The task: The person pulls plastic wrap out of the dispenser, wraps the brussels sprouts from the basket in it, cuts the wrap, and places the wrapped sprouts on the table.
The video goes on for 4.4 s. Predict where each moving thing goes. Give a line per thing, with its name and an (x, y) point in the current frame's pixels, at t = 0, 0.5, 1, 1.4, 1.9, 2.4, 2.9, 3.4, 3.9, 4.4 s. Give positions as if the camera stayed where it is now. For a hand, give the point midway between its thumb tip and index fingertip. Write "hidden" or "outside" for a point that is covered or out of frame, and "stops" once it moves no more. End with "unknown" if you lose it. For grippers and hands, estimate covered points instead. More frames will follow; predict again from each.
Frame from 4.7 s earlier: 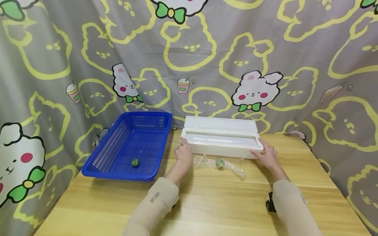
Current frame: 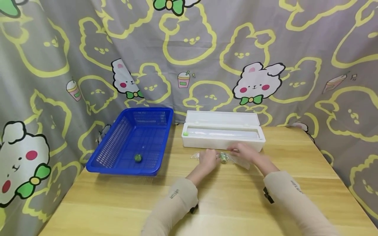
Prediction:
brussels sprout in plastic wrap: (223, 157) (224, 158) (225, 166) (221, 171) (219, 174) stops
left hand: (222, 156) (227, 158) (226, 167) (223, 172) (221, 175) (221, 175) (220, 175) (218, 174) (214, 163) (220, 169)
right hand: (231, 152) (227, 158) (229, 168) (226, 174) (224, 178) (223, 188) (217, 188) (220, 171) (224, 165) (223, 164)

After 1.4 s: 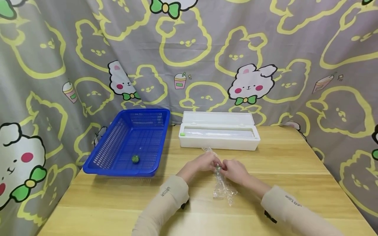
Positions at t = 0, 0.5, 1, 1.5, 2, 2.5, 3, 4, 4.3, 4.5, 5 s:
left hand: (220, 170) (218, 173) (218, 174) (217, 173) (215, 172) (211, 162) (217, 168) (216, 169) (215, 163) stops
right hand: (223, 173) (220, 176) (220, 186) (214, 186) (217, 169) (220, 164) (219, 163) (215, 163) (218, 160) stops

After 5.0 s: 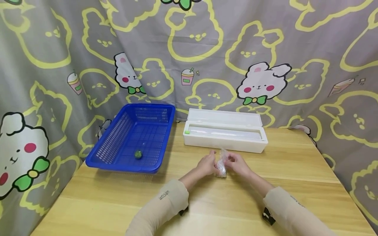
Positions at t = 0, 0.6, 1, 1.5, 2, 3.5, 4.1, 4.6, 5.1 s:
brussels sprout in plastic wrap: (221, 172) (222, 172) (222, 176) (221, 178) (222, 175) (223, 163) (220, 175) stops
left hand: (219, 163) (222, 167) (220, 171) (223, 174) (222, 172) (220, 163) (220, 169) stops
right hand: (224, 162) (223, 168) (225, 176) (226, 180) (227, 180) (225, 164) (221, 176) (222, 178) (223, 179)

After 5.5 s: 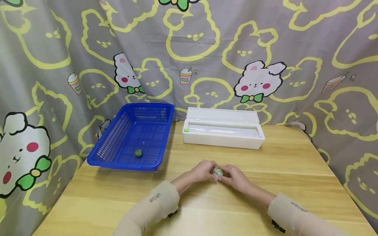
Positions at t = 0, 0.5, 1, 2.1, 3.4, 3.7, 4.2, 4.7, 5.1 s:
brussels sprout in plastic wrap: (218, 172) (219, 174) (218, 174) (218, 174) (269, 154) stops
left hand: (219, 175) (218, 177) (220, 178) (203, 168) (195, 148) (195, 136) (197, 129) stops
right hand: (218, 174) (220, 176) (219, 179) (217, 177) (271, 152) (272, 145) (264, 133) (255, 136) (255, 136)

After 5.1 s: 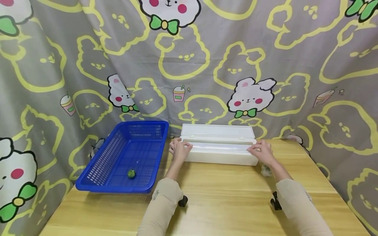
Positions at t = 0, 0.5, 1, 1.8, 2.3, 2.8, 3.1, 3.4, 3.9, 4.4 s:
clear plastic wrap from the roll: (220, 147) (221, 145) (221, 143) (219, 141) (219, 138) (219, 135) (219, 134) (220, 132) (220, 129) (220, 126)
left hand: (191, 147) (194, 147) (193, 140) (186, 136) (186, 131) (185, 126) (185, 122) (184, 118) (182, 113) (181, 109)
right hand: (250, 150) (251, 141) (250, 140) (254, 136) (256, 131) (259, 125) (261, 122) (263, 118) (265, 111) (268, 105)

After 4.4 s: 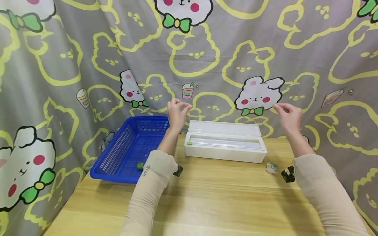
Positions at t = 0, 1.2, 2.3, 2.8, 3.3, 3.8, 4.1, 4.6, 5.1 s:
clear plastic wrap from the roll: (229, 123) (232, 120) (236, 140) (236, 154) (238, 165) (232, 171) (229, 173) (228, 178) (228, 179)
left hand: (191, 105) (191, 100) (196, 142) (195, 164) (199, 185) (192, 193) (188, 196) (189, 199) (194, 195)
right hand: (276, 103) (286, 98) (294, 139) (294, 160) (294, 170) (283, 194) (274, 209) (270, 217) (268, 214)

